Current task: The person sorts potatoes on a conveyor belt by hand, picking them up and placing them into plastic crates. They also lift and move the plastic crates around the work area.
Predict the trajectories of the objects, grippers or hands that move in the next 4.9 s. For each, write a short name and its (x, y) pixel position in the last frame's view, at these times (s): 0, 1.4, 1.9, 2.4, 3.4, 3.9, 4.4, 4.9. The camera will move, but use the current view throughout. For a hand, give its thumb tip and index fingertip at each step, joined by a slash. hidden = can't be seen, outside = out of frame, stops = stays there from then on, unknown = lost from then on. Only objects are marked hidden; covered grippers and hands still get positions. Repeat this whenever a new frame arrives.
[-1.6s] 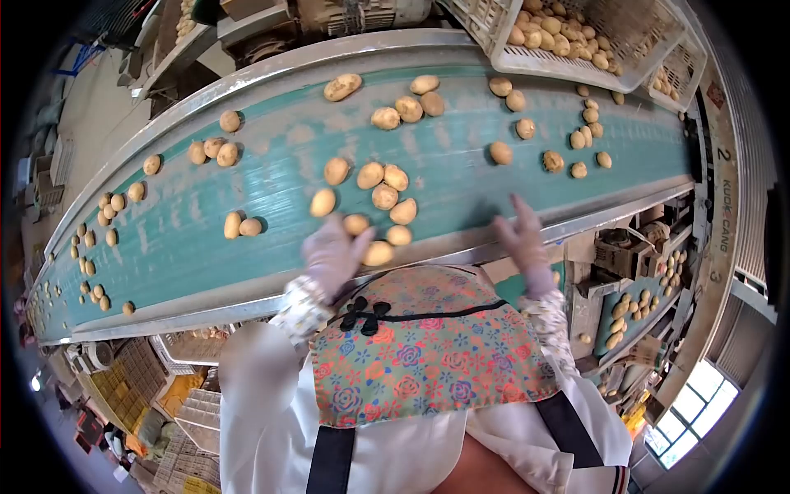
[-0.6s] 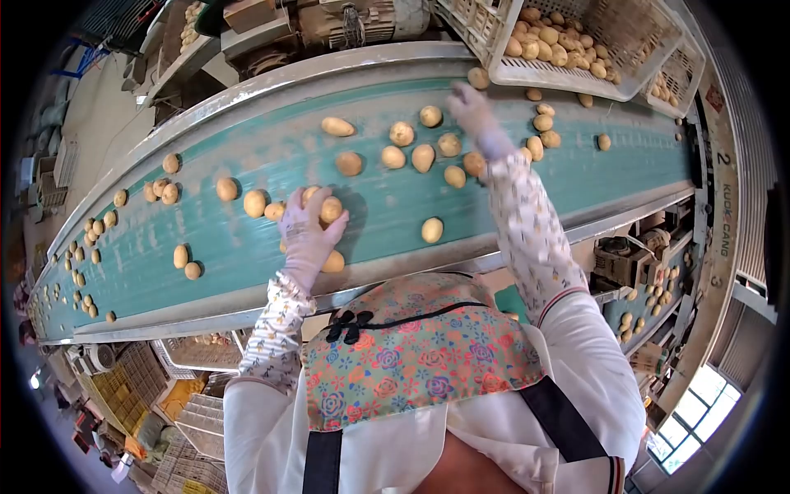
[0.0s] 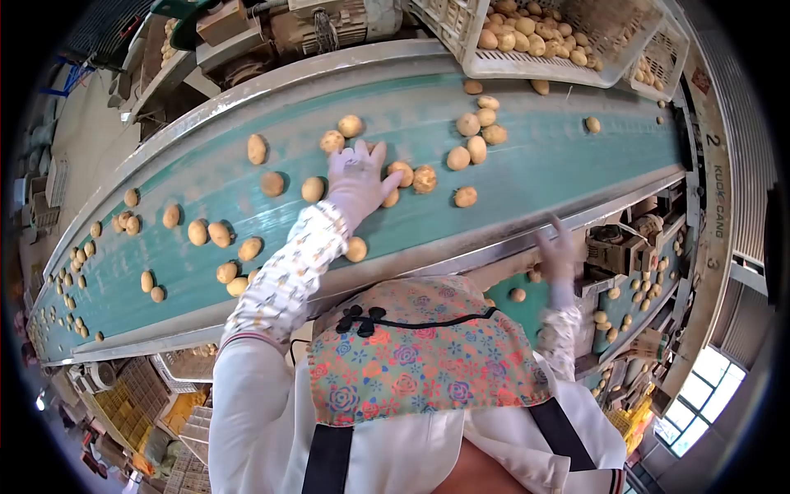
large white plastic crate: (543, 35) (543, 35) (543, 35) (543, 35) (511, 7) (577, 37) outside outside
greenish-yellow potato: (541, 85) (541, 85) (375, 97) (468, 137) hidden hidden hidden hidden
left hand: (393, 175)/(381, 149) (388, 236)/(373, 196) (281, 256)/(255, 239) (293, 201)/(269, 177) (294, 262)/(289, 264) (298, 265)/(293, 285) (295, 273)/(291, 293) (299, 268)/(294, 280)
right hand: (534, 237)/(550, 217) (485, 221)/(493, 191) (395, 114)/(384, 89) (427, 163)/(422, 133) outside (630, 85)/(647, 80) outside (537, 151)/(558, 142)

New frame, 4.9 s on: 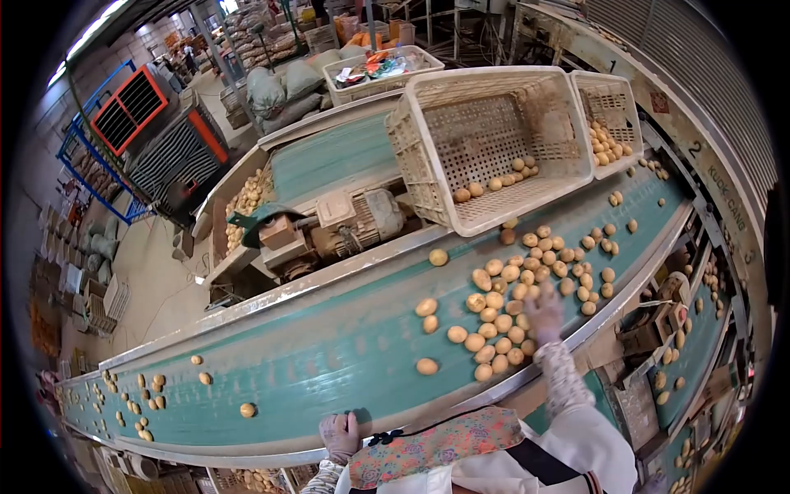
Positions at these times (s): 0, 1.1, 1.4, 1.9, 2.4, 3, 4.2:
left hand: (353, 416)/(349, 424) (419, 368)/(411, 349) (325, 384)/(315, 373) (358, 363)/(345, 343) (301, 389)/(291, 384) (331, 364)/(318, 352) (315, 362)/(304, 354)
right hand: (527, 299)/(544, 282) (455, 364)/(451, 338) (467, 304)/(473, 281) (402, 377)/(392, 354) (446, 296)/(453, 274) (466, 338)/(473, 316) (423, 365)/(421, 341)

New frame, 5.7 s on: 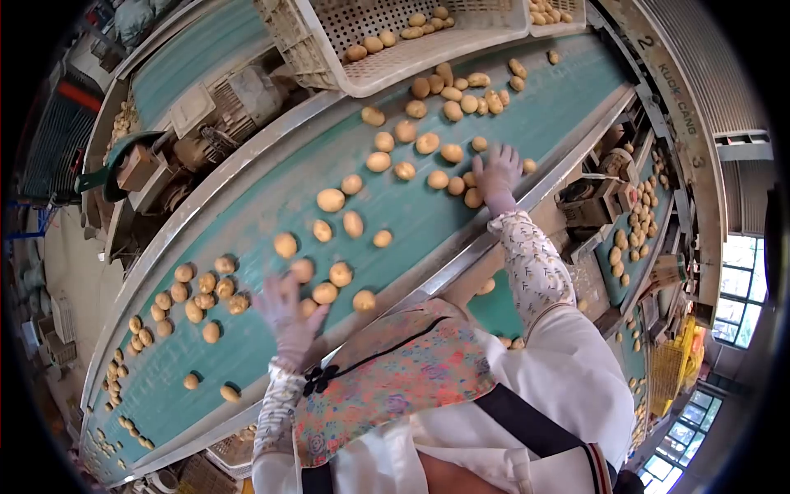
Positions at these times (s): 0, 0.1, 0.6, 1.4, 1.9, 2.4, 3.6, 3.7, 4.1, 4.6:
large oblong potato: (517, 68) (517, 68) (517, 68) (517, 68) (517, 68) (517, 68) (517, 68) (291, 204) hidden hidden
spotted yellow potato: hidden hidden hidden hidden hidden hidden (363, 153) (363, 153) (363, 153) (423, 227)
left hand: (321, 302)/(300, 274) (307, 301)/(282, 279) (302, 325)/(272, 304) (300, 349)/(281, 330) (330, 320)/(311, 290) (268, 307)/(250, 292) (260, 280)/(237, 266) (305, 279)/(279, 256) (281, 308)/(257, 287) (345, 290)/(337, 261)
right hand: (465, 153)/(476, 143) (442, 136)/(453, 124) (394, 92)/(403, 81) (418, 178)/(424, 165) (382, 283)/(365, 262) (386, 280)/(361, 263) (376, 214)/(376, 188) (310, 217)/(300, 191) (341, 187)/(331, 170) (379, 207)/(369, 199)

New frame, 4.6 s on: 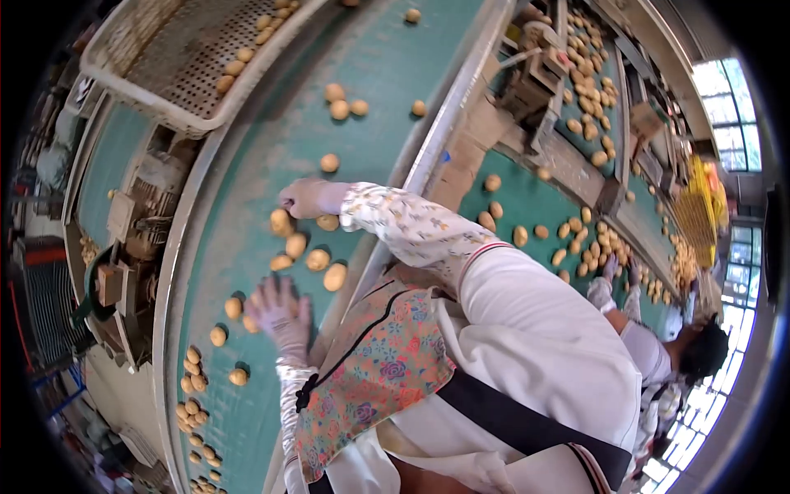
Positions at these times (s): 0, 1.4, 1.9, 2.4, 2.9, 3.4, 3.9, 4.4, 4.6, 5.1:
large white plastic crate: (197, 49) (197, 49) (197, 49) (183, 59) (163, 103) (170, 145) (192, 66) (227, 54) stops
brown blemished potato: hidden hidden hidden hidden hidden hidden (231, 241) (231, 241) (231, 241) (212, 298)
spotted yellow potato: (281, 222) (507, 291) hidden hidden hidden hidden hidden hidden hidden hidden
left hand: (303, 299)/(281, 279) (400, 277)/(395, 241) (263, 365)/(240, 365) (303, 416)/(277, 426) (309, 412)/(288, 421) (312, 418)/(290, 426) (277, 399)/(258, 404) (273, 381)/(250, 385) (276, 333)/(243, 328) (245, 345)/(221, 350)
right hand: (293, 211)/(283, 209) (411, 251)/(400, 227) (385, 196)/(396, 167) (173, 120)/(144, 102) (94, 62)/(98, 30) (229, 286)/(208, 269) (130, 72)/(125, 45) (297, 123)/(297, 91) (307, 248)/(293, 217) (250, 278)/(230, 260)

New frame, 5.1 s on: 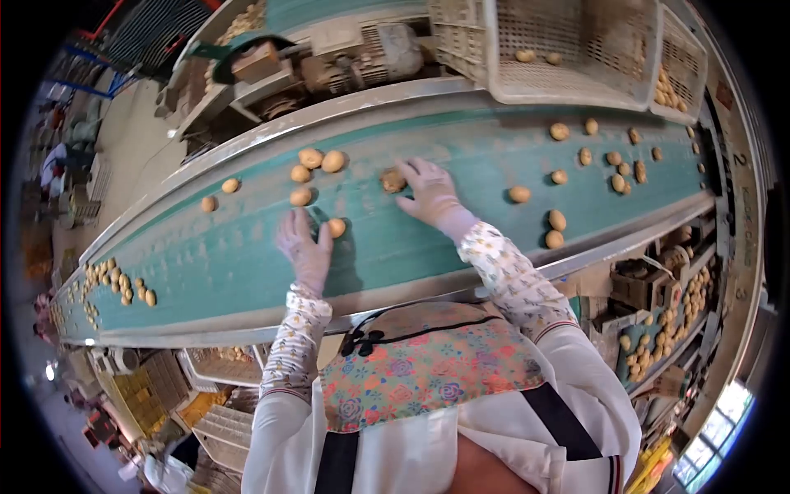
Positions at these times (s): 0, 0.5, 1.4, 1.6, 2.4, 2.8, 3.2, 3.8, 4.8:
large white plastic crate: (549, 49) (549, 49) (549, 49) (542, 38) (577, 146) (580, 213) (597, 284) outside outside
brown blemished potato: (394, 180) (251, 329) hidden hidden hidden hidden hidden hidden hidden
left hand: (332, 228)/(307, 208) (251, 321)/(250, 306) (282, 277)/(259, 264) (326, 301)/(308, 289) (313, 326)/(283, 310) (448, 193)/(416, 128) (652, 396)/(671, 315) outside (378, 490)/(379, 489)
right hand: (404, 194)/(405, 166) (324, 306)/(306, 279) (480, 178)/(492, 162) (526, 95)/(524, 74) (518, 258)/(513, 246) (514, 314)/(509, 316) (491, 343)/(487, 341) (375, 471)/(366, 466) outside

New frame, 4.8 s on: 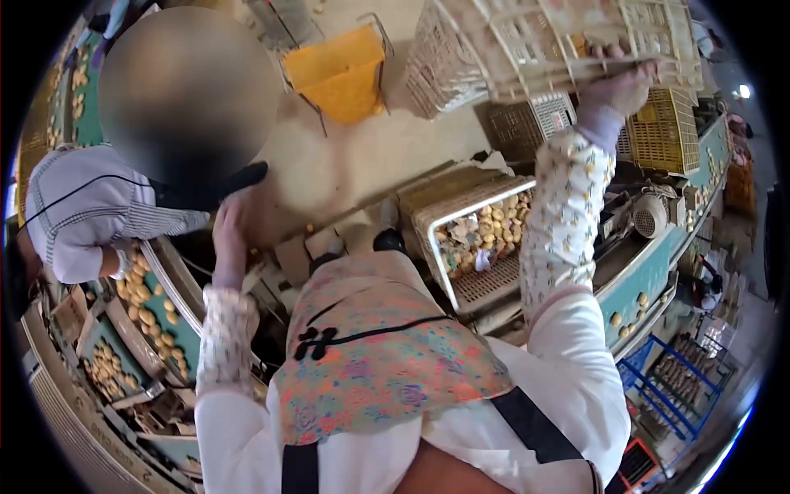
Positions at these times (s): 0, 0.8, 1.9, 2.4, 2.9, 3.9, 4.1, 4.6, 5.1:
large white plastic crate: (568, 43) (525, 3) (480, 26) outside hidden hidden hidden hidden hidden
left hand: (238, 208)/(239, 196) (298, 359)/(303, 358) (331, 420)/(336, 440) (326, 420)/(333, 435) (339, 417)/(349, 430) (299, 341)/(298, 357) (279, 248)/(278, 266) (316, 234)/(324, 247) (301, 245)/(312, 260)
right hand: (647, 63)/(625, 42) (620, 40)/(622, 36) (543, 25)/(549, 25) (283, 192)/(285, 187) (250, 235)/(240, 240) (226, 214)/(220, 216) (239, 233)/(234, 238) (234, 232)/(234, 232) (243, 245)/(241, 247)

